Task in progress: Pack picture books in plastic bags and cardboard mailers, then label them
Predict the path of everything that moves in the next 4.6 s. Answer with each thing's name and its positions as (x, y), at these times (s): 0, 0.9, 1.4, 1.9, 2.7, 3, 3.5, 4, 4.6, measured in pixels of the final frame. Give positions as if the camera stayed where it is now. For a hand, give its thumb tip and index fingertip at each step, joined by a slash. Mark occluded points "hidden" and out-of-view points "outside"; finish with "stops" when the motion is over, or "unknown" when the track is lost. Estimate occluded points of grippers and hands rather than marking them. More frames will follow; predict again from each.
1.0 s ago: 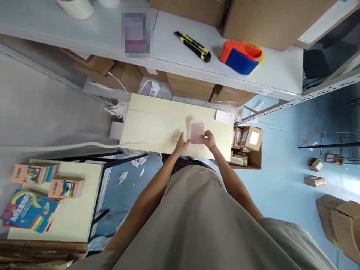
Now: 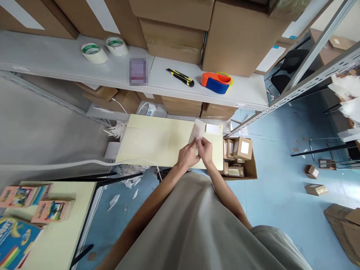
pink book in clear plastic bag: (197, 133) (189, 134) (168, 135) (139, 138) (139, 129) stops
left hand: (198, 151)/(200, 140) (192, 144)/(189, 138) (158, 138)/(163, 137) (134, 140)/(137, 136) (117, 150)/(121, 146) (88, 194)/(94, 187) outside outside outside
right hand: (197, 136)/(197, 144) (190, 137)/(190, 144) (176, 140)/(179, 133) (144, 141)/(147, 138) (124, 145)/(133, 152) (94, 182)/(109, 183) outside outside outside

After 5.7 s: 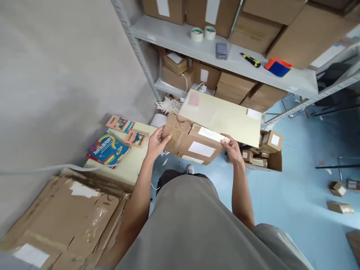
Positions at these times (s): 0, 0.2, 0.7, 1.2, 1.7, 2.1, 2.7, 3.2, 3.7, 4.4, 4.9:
cardboard mailer box with white labels: (194, 140) (207, 134) (219, 112) (226, 102) (228, 108) (230, 107) (233, 106) stops
left hand: (172, 135)/(167, 127) (187, 129)/(184, 126) (203, 108)/(200, 107) (211, 100)/(212, 98) (210, 102)/(210, 103) (217, 102)/(216, 104) (224, 103)/(219, 104) (221, 104)/(220, 104) (223, 108)/(221, 107) (223, 106)/(223, 105) (223, 104)/(222, 106)
right hand: (221, 139)/(220, 135) (233, 137)/(231, 135) (240, 120)/(240, 122) (243, 107)/(240, 110) (243, 109)/(239, 112) (247, 104)/(241, 108) (245, 107)/(241, 111) (246, 107)/(244, 112) (243, 111)/(242, 112) stops

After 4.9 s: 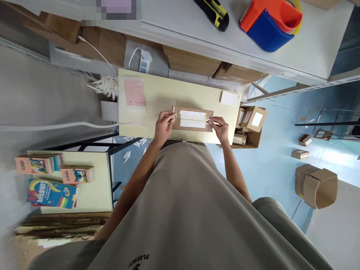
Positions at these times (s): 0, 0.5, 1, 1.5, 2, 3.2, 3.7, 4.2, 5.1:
cardboard mailer box with white labels: (192, 119) (191, 116) (65, 125) stops
orange and blue tape dispenser: (271, 23) (271, 23) (271, 23) (268, 23) (206, 93) (142, 125) (149, 130) (151, 131) (166, 135)
left hand: (175, 117)/(177, 114) (173, 115)/(176, 110) (186, 96)/(187, 88) (241, 71)/(250, 60) (191, 111)/(192, 111) (124, 139)/(124, 124) (129, 133)/(137, 122) (136, 133)/(130, 114) (131, 130)/(131, 100)
right hand: (209, 121)/(209, 119) (209, 119)/(210, 117) (231, 97)/(234, 88) (257, 43)/(270, 26) (200, 106)/(202, 97) (157, 140)/(172, 123) (161, 142)/(174, 126) (167, 142)/(178, 130) (168, 148)/(177, 128)

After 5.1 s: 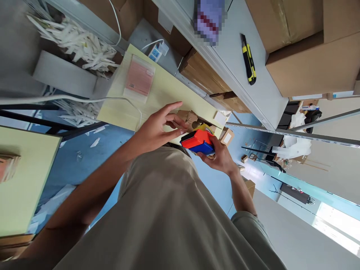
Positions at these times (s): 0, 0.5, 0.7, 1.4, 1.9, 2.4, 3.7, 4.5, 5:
cardboard mailer box with white labels: (192, 121) (192, 121) (192, 121) (185, 120) (185, 125) (189, 124) (201, 132) (208, 133) (206, 131)
orange and blue tape dispenser: (199, 141) (207, 149) (222, 148) (212, 135) (210, 137) (211, 137) (218, 137) (211, 134) (235, 144)
left hand: (189, 132)/(185, 105) (188, 134)/(183, 118) (178, 121)/(171, 105) (183, 118)/(177, 108) (184, 122)/(180, 111) (197, 135)/(192, 114) (191, 135)/(196, 125) (192, 125)/(191, 128) (189, 120)/(189, 126)
right hand: (195, 152)/(202, 136) (204, 155)/(213, 152) (216, 153)/(226, 152) (206, 138)/(217, 140) (205, 139)/(217, 141) (205, 141)/(217, 142) (213, 141)/(222, 140) (209, 139)/(213, 133) (235, 146)/(239, 150)

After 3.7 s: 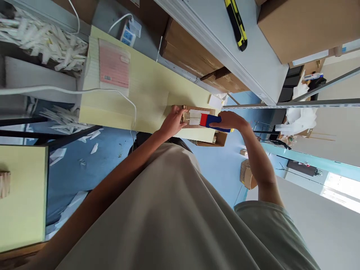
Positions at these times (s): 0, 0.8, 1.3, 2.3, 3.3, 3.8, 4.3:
cardboard mailer box with white labels: (192, 117) (196, 117) (197, 116) (192, 115) (224, 121) (201, 117) (202, 114)
orange and blue tape dispenser: (214, 121) (205, 119) (232, 126) (214, 125) (252, 56) (256, 60) (256, 60)
left hand: (184, 124)/(187, 112) (183, 112)/(183, 116) (179, 107)/(180, 114) (178, 109)/(180, 117) (250, 90)/(249, 85) (183, 114)/(178, 116) unknown
right hand: (208, 126)/(218, 124) (204, 125)/(208, 118) (233, 128)/(238, 131) (211, 126)/(213, 125) (256, 58)/(261, 49) (206, 121)/(206, 117) (213, 121)/(208, 118)

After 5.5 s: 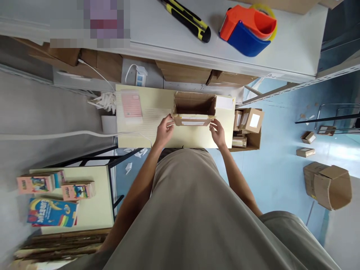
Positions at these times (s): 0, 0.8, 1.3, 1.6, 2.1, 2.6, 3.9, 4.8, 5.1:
pink book in clear plastic bag: (132, 106) (132, 106) (132, 106) (132, 106) (132, 106) (131, 103) (200, 110) (194, 117) (192, 116)
cardboard mailer box with white labels: (194, 110) (195, 114) (195, 114) (194, 114) (197, 116) (197, 116) (197, 121) (197, 113) (195, 116)
left hand: (172, 126)/(172, 114) (174, 127)/(170, 118) (176, 133)/(172, 123) (158, 130)/(152, 124) (134, 115)/(127, 113) (135, 118)/(131, 113) (189, 109)/(191, 105) (181, 120)/(183, 111) (181, 124)/(181, 117)
right hand: (210, 124)/(211, 119) (214, 125)/(211, 121) (220, 123)/(219, 117) (210, 122)/(209, 115) (146, 121)/(148, 122) (134, 110)/(138, 109) (209, 118)/(211, 110) (220, 117)/(220, 114) (208, 119)/(206, 115)

